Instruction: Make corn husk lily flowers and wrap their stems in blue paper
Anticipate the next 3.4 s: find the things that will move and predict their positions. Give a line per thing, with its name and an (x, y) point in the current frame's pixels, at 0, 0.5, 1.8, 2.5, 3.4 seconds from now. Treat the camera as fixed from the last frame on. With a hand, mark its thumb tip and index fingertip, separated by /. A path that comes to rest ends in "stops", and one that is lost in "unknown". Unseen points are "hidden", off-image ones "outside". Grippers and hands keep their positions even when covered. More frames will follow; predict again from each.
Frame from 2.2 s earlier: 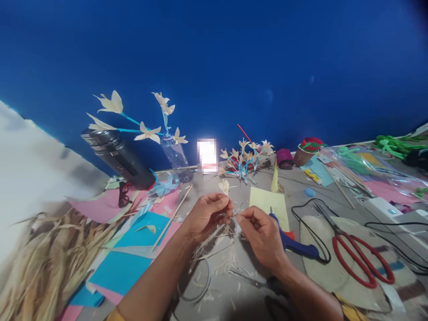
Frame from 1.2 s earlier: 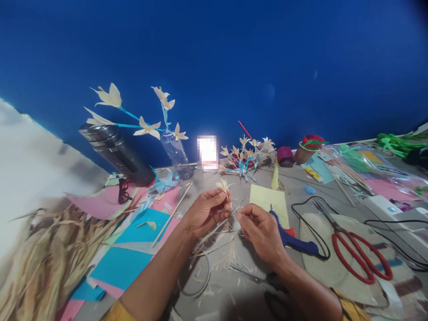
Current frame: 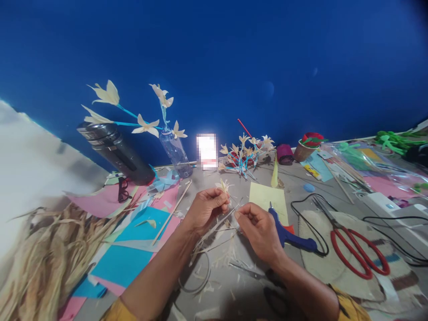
left hand: (232, 197)/(226, 201) (237, 201)/(230, 207) (238, 202)/(234, 206) (237, 203)/(233, 203) (239, 204)/(235, 207)

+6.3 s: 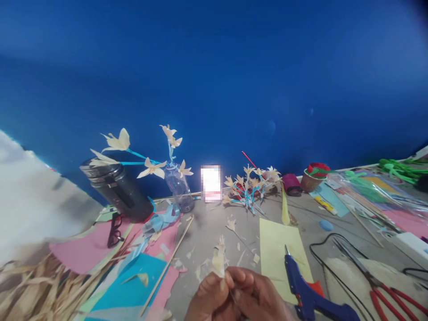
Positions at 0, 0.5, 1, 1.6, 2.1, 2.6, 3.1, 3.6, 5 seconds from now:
small corn husk lily flower: (219, 263) (224, 272) (232, 286) (210, 262) (223, 284) (218, 261) (223, 255) (219, 259) (204, 261)
right hand: (233, 293)/(224, 289) (245, 266)/(246, 274) unknown

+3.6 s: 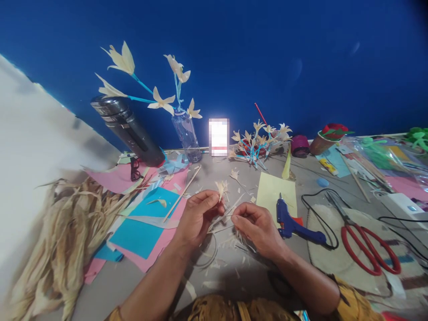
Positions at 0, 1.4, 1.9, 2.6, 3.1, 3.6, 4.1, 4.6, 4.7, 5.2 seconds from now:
small corn husk lily flower: (221, 189) (209, 189) (209, 190) (210, 189) (219, 192) stops
left hand: (221, 196)/(221, 201) (216, 199)/(216, 199) (217, 198)/(216, 200) (220, 198)/(216, 202) (226, 203)/(224, 208) (229, 204)/(227, 208) (228, 203)/(228, 208) (229, 203)/(226, 208) stops

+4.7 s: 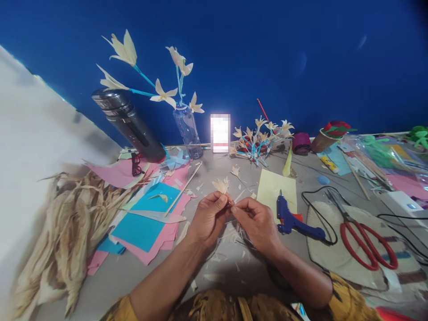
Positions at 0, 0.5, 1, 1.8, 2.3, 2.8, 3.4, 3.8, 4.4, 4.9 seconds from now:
small corn husk lily flower: (221, 186) (221, 185) (220, 187) (220, 195) (220, 195) (210, 185) (205, 185) (185, 177) (188, 174) (178, 166)
left hand: (230, 197)/(227, 202) (229, 197)/(225, 201) (223, 195)/(224, 199) (227, 202)/(227, 204) (234, 202)/(233, 200) (224, 198)/(221, 192) (217, 193)/(217, 194) (202, 186)/(200, 187) (197, 183)/(195, 185) (193, 179)/(189, 181)
right hand: (234, 209)/(236, 217) (232, 209)/(233, 213) (233, 209)/(234, 215) (234, 209)/(234, 211) (237, 205)/(239, 212) (235, 206)/(235, 210) (235, 209)/(233, 212) (231, 213)/(230, 217) (230, 215)/(227, 220) (239, 206)/(237, 211)

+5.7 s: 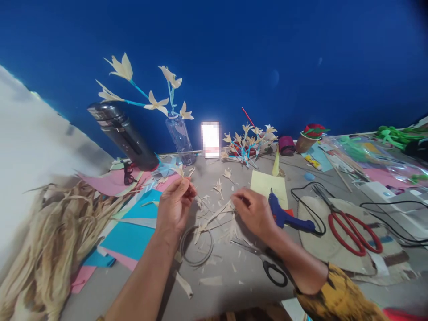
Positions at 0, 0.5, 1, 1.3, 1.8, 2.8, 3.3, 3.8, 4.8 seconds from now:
small corn husk lily flower: (180, 172) (161, 167) (185, 166) (185, 169) (168, 161) (214, 170) stops
left hand: (192, 177)/(189, 181) (177, 171)/(172, 173) (192, 174)/(188, 172) (192, 173)/(189, 174) (178, 169)/(173, 168) (188, 175)/(186, 176) unknown
right hand: (234, 197)/(232, 203) (229, 212)/(230, 214) (240, 192)/(240, 197) (256, 208)/(256, 213) (279, 265)/(277, 257) (278, 252)/(274, 248) (277, 252)/(273, 246) (276, 253)/(273, 247) (257, 232)/(253, 229)

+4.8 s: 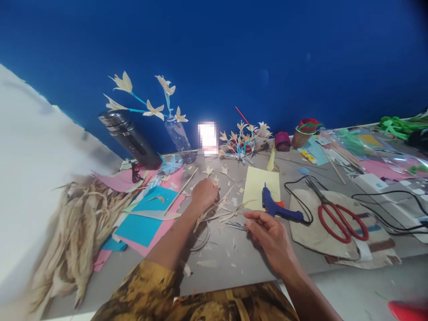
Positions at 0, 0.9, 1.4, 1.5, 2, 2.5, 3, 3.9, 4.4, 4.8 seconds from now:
small corn husk lily flower: (216, 182) (199, 174) (199, 174) (199, 174) (198, 174) (200, 175) (204, 178) (206, 185) (214, 191) (213, 190)
left hand: (218, 189)/(216, 194) (205, 182)/(203, 185) (206, 182)/(203, 188) (205, 182)/(203, 188) (204, 182)/(202, 188) (207, 184)/(204, 189) (212, 187)/(208, 193) (218, 195)/(216, 196) (220, 199)/(218, 200) (222, 199)/(217, 198)
right hand: (245, 222)/(243, 220) (232, 218)/(229, 222) (231, 218)/(229, 222) (232, 218)/(230, 223) (232, 221)/(230, 225) (231, 219)/(228, 224) (230, 216)/(227, 220) (229, 214)/(227, 217) (229, 212)/(226, 216) (228, 213)/(225, 214)

